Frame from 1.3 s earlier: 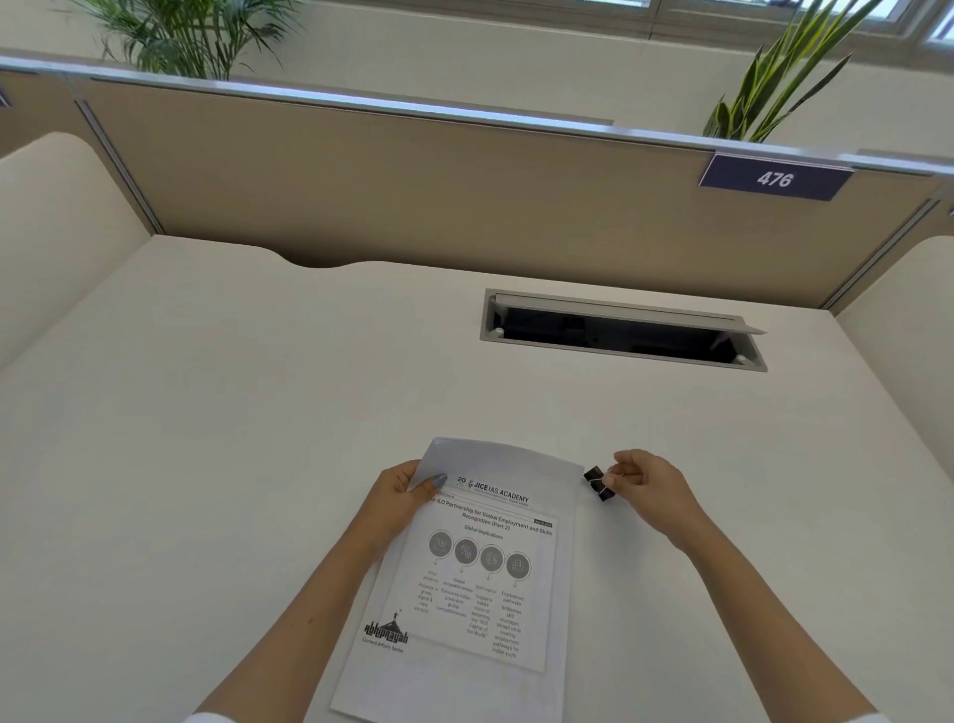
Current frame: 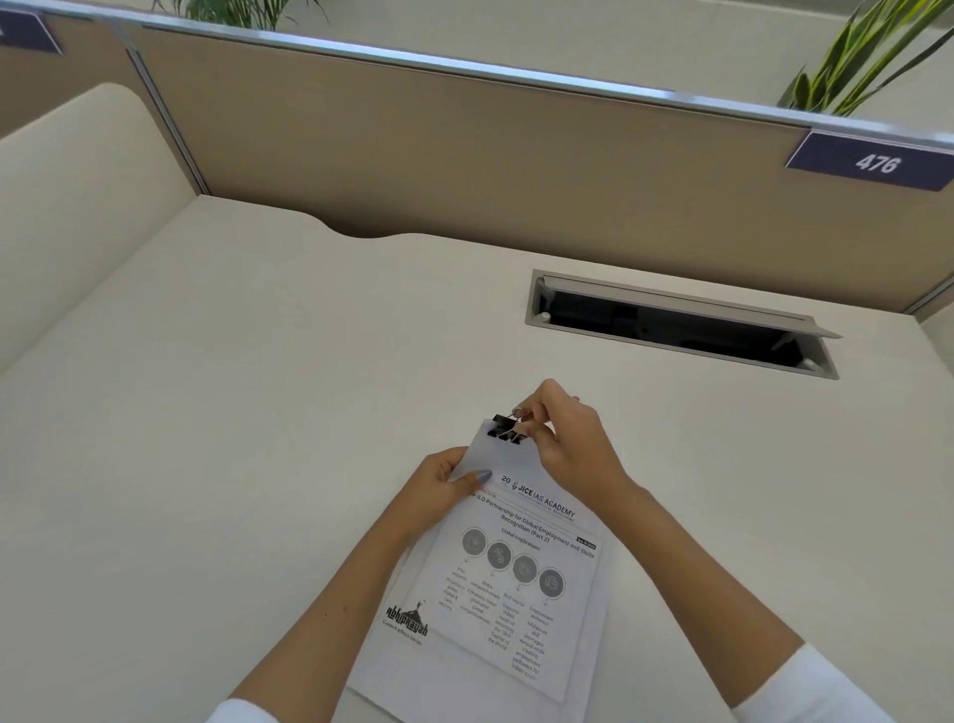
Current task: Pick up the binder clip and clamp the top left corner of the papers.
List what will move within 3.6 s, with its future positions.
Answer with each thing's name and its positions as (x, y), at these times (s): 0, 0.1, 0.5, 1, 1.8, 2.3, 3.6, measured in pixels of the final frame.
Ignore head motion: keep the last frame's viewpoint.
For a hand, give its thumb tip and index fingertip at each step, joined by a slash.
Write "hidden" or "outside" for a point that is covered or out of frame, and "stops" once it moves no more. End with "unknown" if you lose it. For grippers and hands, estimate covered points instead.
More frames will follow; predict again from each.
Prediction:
black binder clip: (505, 429) (506, 432) (503, 436) (498, 427) (446, 410) (431, 369) (425, 232)
stack of printed white papers: (499, 581) (498, 583) (497, 584) (496, 578) (518, 545) (490, 487) (454, 314)
left hand: (490, 471)/(498, 465) (489, 473)/(500, 468) (491, 477)/(501, 472) (490, 472)/(495, 461) (460, 452)/(461, 443) (411, 467)/(401, 439) (408, 291)/(391, 284)
right hand: (532, 420)/(542, 423) (533, 420)/(544, 419) (524, 423)/(538, 409) (518, 416)/(530, 385) (592, 528)/(589, 498) (565, 480)/(580, 437) (510, 313)/(513, 314)

